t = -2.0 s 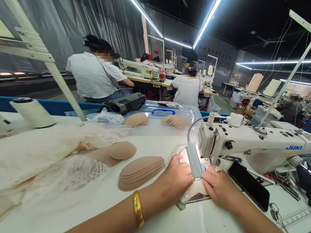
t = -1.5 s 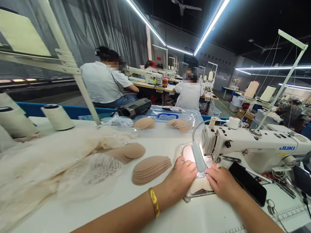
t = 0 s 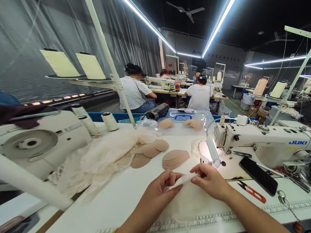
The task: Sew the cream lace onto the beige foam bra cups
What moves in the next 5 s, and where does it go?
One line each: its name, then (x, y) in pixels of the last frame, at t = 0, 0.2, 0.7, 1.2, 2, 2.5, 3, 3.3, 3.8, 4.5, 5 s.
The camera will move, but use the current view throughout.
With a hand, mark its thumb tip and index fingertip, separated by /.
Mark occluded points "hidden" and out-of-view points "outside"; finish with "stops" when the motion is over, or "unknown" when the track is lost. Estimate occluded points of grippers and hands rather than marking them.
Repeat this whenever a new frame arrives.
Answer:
cream lace piece: (186, 197) (188, 197) (188, 196) (187, 200) (187, 159) (191, 166) (192, 166) (191, 166) (193, 159) (198, 161) (204, 164)
beige foam bra cup: (160, 145) (160, 145) (160, 143) (182, 176) (185, 160) (197, 168) (203, 171) (203, 171) (206, 167) (206, 166) (206, 162)
right hand: (190, 181)/(191, 174) (192, 178)/(197, 178) (196, 173)/(199, 174) (201, 162)/(200, 167) (210, 174)/(203, 173) (215, 174)/(210, 179) (217, 178)/(212, 185) (217, 179)/(212, 185) (219, 173)/(215, 176) (220, 170)/(217, 173) (217, 169)/(214, 172)

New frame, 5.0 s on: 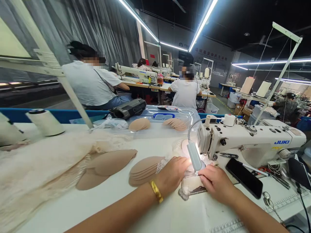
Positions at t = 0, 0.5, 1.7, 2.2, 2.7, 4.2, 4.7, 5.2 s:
cream lace piece: (187, 172) (167, 218) (174, 217) (184, 214) (187, 207) (195, 191) (195, 187) (200, 181)
beige foam bra cup: (190, 170) (173, 220) (186, 220) (187, 216) (193, 194) (196, 186) (196, 183) (200, 177)
left hand: (183, 169)/(190, 172) (164, 216)/(169, 210) (176, 207)/(179, 200) outside (184, 198)/(184, 209) (181, 180)/(186, 190) (190, 176)/(188, 188) unknown
right hand: (202, 178)/(198, 181) (184, 228)/(186, 206) (194, 229)/(199, 195) (195, 228)/(194, 197) (206, 178)/(201, 187) (206, 180)/(200, 189) (207, 182)/(203, 192) (213, 170)/(205, 171)

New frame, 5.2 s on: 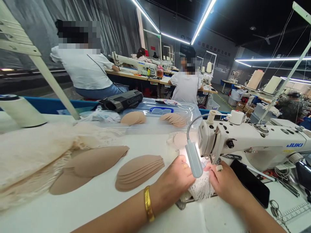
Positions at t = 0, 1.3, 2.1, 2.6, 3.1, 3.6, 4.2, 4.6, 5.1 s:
cream lace piece: (200, 185) (197, 183) (198, 181) (199, 182) (200, 182) (195, 179) (179, 158) (161, 164) (156, 170)
beige foam bra cup: (200, 180) (197, 180) (198, 179) (199, 180) (200, 180) (192, 170) (182, 164) (174, 160) (170, 162)
right hand: (214, 173)/(205, 173) (210, 179)/(200, 183) (214, 173)/(206, 175) (214, 170)/(207, 172) (213, 179)/(206, 183) (210, 182)/(205, 188) (209, 180)/(206, 186) (208, 179)/(201, 182) (208, 179)/(202, 182)

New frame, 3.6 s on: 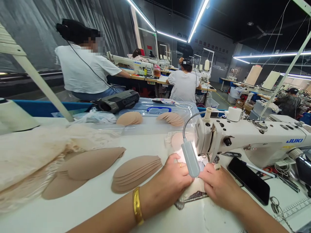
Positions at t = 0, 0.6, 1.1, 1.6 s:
cream lace piece: (193, 178) (177, 158) (158, 164) (153, 170)
beige foam bra cup: (190, 170) (180, 164) (172, 160) (168, 162)
left hand: (186, 177)/(192, 184) (169, 153)/(176, 156) (183, 178)/(189, 186) (190, 169)/(192, 180)
right hand: (209, 180)/(204, 187) (209, 179)/(206, 185) (207, 178)/(200, 181) (208, 178)/(201, 181)

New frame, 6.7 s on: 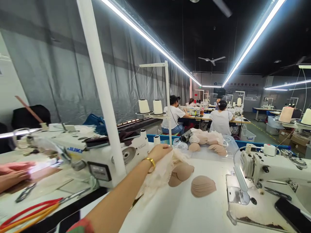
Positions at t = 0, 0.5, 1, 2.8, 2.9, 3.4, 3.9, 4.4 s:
cream lace piece: (174, 157) (171, 122) hidden outside outside outside outside outside
beige foam bra cup: (184, 171) (184, 171) (184, 171) (184, 171) (184, 171) (184, 171) (201, 190) (230, 222)
left hand: (175, 145)/(173, 142) (174, 115)/(172, 114) unknown

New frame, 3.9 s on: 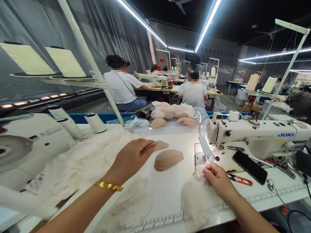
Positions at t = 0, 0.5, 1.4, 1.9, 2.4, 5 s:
cream lace piece: (196, 199) (199, 206) (181, 164) (183, 164) (183, 163) (193, 190)
beige foam bra cup: (166, 165) (194, 185) (195, 168) (199, 170) (201, 170) (199, 191)
right hand: (203, 167)/(205, 176) (200, 185)/(202, 183) (206, 170)/(205, 176) (212, 171)/(207, 176) (214, 170)/(209, 175) (199, 198)/(202, 176)

